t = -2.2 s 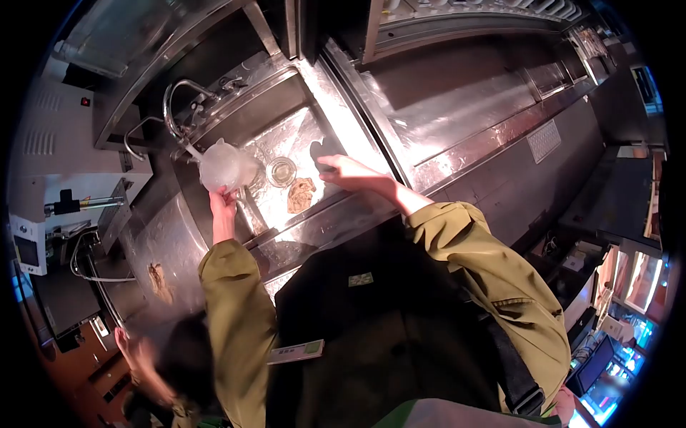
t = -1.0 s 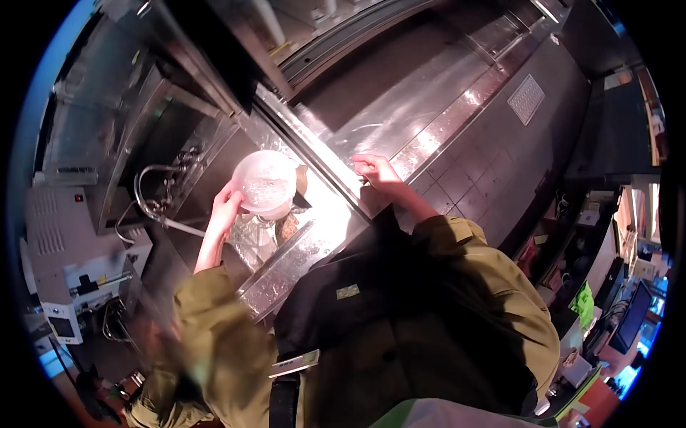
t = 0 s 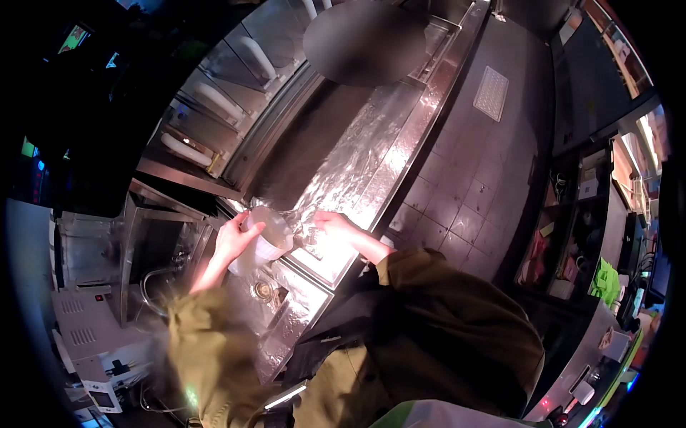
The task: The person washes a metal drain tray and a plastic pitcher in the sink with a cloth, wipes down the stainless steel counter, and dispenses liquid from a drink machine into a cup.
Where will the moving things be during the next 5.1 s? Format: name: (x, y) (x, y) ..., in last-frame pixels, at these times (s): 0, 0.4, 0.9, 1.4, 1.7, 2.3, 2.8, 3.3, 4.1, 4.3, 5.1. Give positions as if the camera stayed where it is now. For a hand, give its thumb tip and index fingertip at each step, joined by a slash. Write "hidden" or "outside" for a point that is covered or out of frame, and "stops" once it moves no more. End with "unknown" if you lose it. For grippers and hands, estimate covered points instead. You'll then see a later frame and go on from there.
translucent plastic pitcher: (266, 235) (250, 240) (226, 313) (232, 308) (233, 315) (240, 312) (242, 310) (237, 311) (229, 306) (232, 290) (252, 255)
left hand: (262, 227)/(245, 213) (276, 229)/(247, 199) (223, 329)/(217, 314) (233, 321)/(232, 318) (234, 328)/(234, 324) (235, 323)/(233, 316) (234, 319)/(234, 314) (229, 321)/(229, 315) (220, 319)/(221, 310) (214, 297)/(217, 288) (249, 224)/(234, 215)
right hand: (315, 222)/(315, 214) (303, 224)/(305, 214) (283, 236)/(287, 218) (261, 248)/(261, 227) (228, 270)/(227, 260) (241, 289)/(245, 285) (247, 288)/(250, 285) (249, 291)/(253, 291) (247, 289)/(249, 286) (261, 272)/(260, 267) (327, 226)/(324, 223)

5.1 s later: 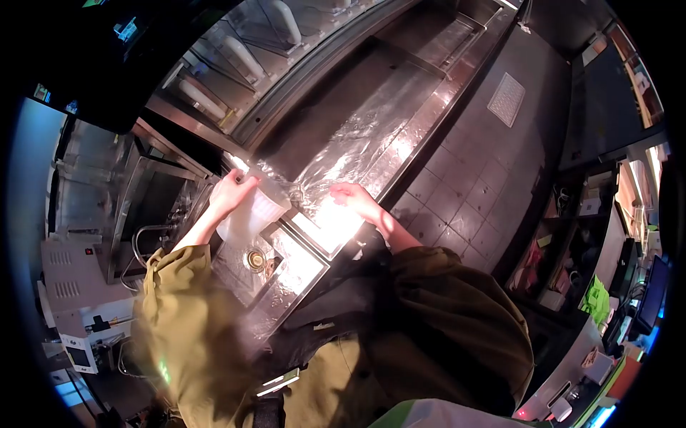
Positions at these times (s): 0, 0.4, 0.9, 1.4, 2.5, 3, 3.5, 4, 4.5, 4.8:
translucent plastic pitcher: (253, 214) (253, 201) (216, 257) (183, 353) hidden hidden hidden hidden hidden hidden
left hand: (255, 181)/(240, 171) (269, 166)/(249, 150) (194, 276)/(194, 259) (189, 370)/(190, 367) (276, 242)/(273, 232) (561, 53)/(565, 42) unknown
right hand: (333, 195)/(330, 192) (330, 197)/(328, 193) (306, 202)/(306, 199) (244, 266)/(246, 262) (313, 221)/(312, 209) (526, 164)/(518, 160) (526, 55)/(518, 55) (525, 26)/(521, 27) (517, 11)/(512, 12) (515, 9)/(509, 10)

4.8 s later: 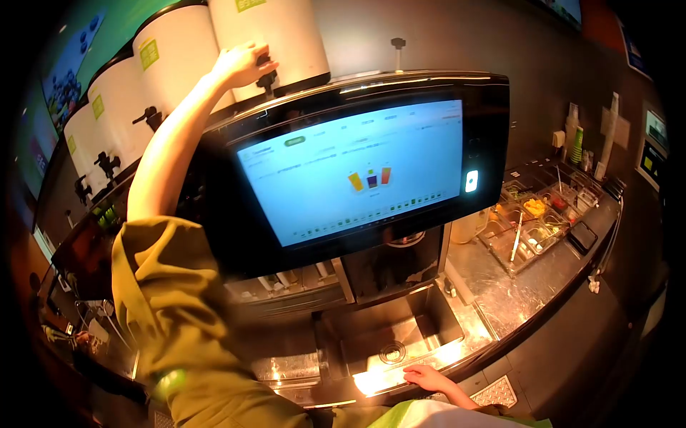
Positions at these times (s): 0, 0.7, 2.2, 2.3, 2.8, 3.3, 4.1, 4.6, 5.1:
dark gray cloth: (148, 357) (148, 357) (148, 357) (148, 357) (148, 357) (161, 358) (109, 332) (108, 330) (99, 327)
tan rag: (148, 369) (148, 369) (148, 369) (148, 369) (138, 355) (115, 340) (100, 343) (100, 343) hidden
left hand: (276, 66)/(263, 57) (114, 421)/(113, 421) (100, 349)/(101, 349) (103, 351)/(104, 352) (122, 347)/(123, 344) (110, 336)/(110, 337) (120, 340)/(120, 336) (120, 333)/(121, 335) (103, 322)/(105, 324)
right hand: (406, 377)/(404, 371) (225, 425)/(226, 419) (134, 353)/(138, 353) (149, 359)/(153, 358) (133, 348)/(134, 350) (166, 363)/(170, 361) (123, 334)/(125, 334) (124, 313)/(127, 308) (122, 343)/(124, 342)

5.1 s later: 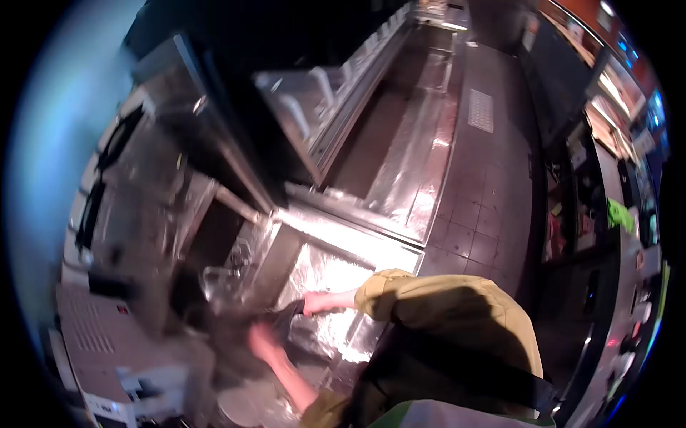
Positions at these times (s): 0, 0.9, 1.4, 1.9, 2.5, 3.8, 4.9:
dark gray cloth: (283, 319) hidden hidden hidden hidden (351, 210) (382, 148)
left hand: (258, 322)/(264, 320) (368, 222)/(348, 214) (368, 212)/(354, 206) (357, 215)/(349, 211) (372, 275)/(370, 271) (382, 200)/(364, 199) (374, 126)/(359, 123)
right hand: (306, 317)/(303, 312) (335, 260)/(310, 247) (336, 242)/(326, 216) (330, 217)/(319, 195) (338, 265)/(324, 248) (398, 214)/(393, 216) (417, 143)/(416, 146)

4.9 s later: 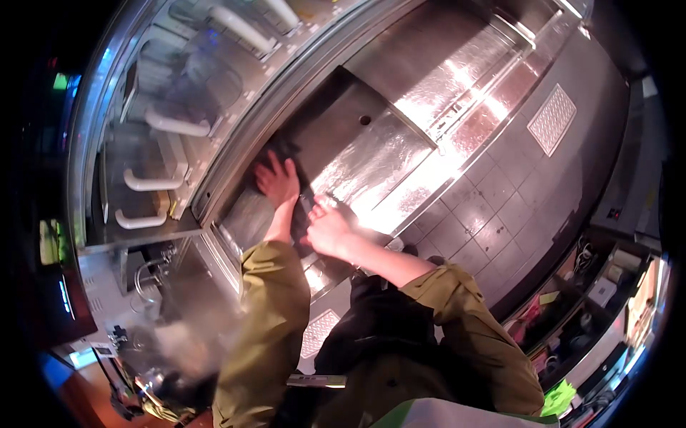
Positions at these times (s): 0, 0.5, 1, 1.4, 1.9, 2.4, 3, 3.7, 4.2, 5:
dark gray cloth: (294, 193) (342, 162) (340, 173) (333, 153) stops
clear plastic shaker cup: hidden hidden hidden hidden (542, 215) (648, 133) hidden hidden hidden hidden
left hand: (289, 162)/(268, 153) (323, 137)/(313, 123) (279, 257)/(264, 245) (231, 298)/(219, 291) (459, 230)/(461, 176) unknown
right hand: (308, 237)/(318, 228) (366, 197)/(371, 197) (276, 148)/(280, 132) (223, 62)/(223, 57) (608, 197)/(594, 198) unknown

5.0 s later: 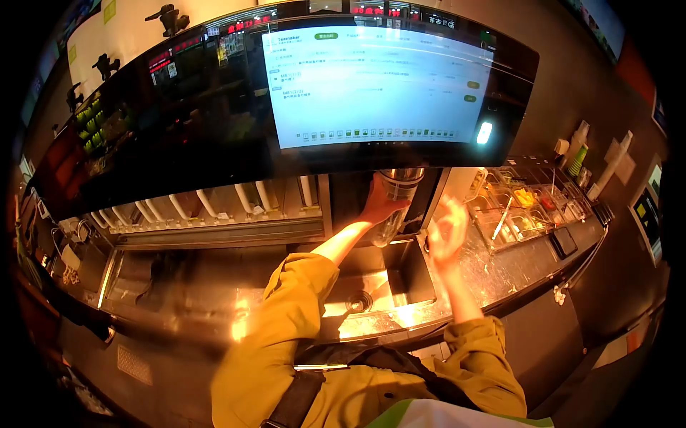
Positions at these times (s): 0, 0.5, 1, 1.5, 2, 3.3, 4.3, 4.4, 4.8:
clear plastic shaker cup: (394, 205) (394, 206) (394, 206) (390, 218) (391, 225) (397, 216) stops
left hand: (406, 203)/(387, 168) (407, 203)/(388, 172) (407, 208)/(386, 171) (402, 219)/(379, 181) (404, 226)/(378, 192) (409, 215)/(385, 183) stops
right hand: (434, 227)/(441, 220) (395, 314)/(402, 304) (398, 314)/(406, 306) stops

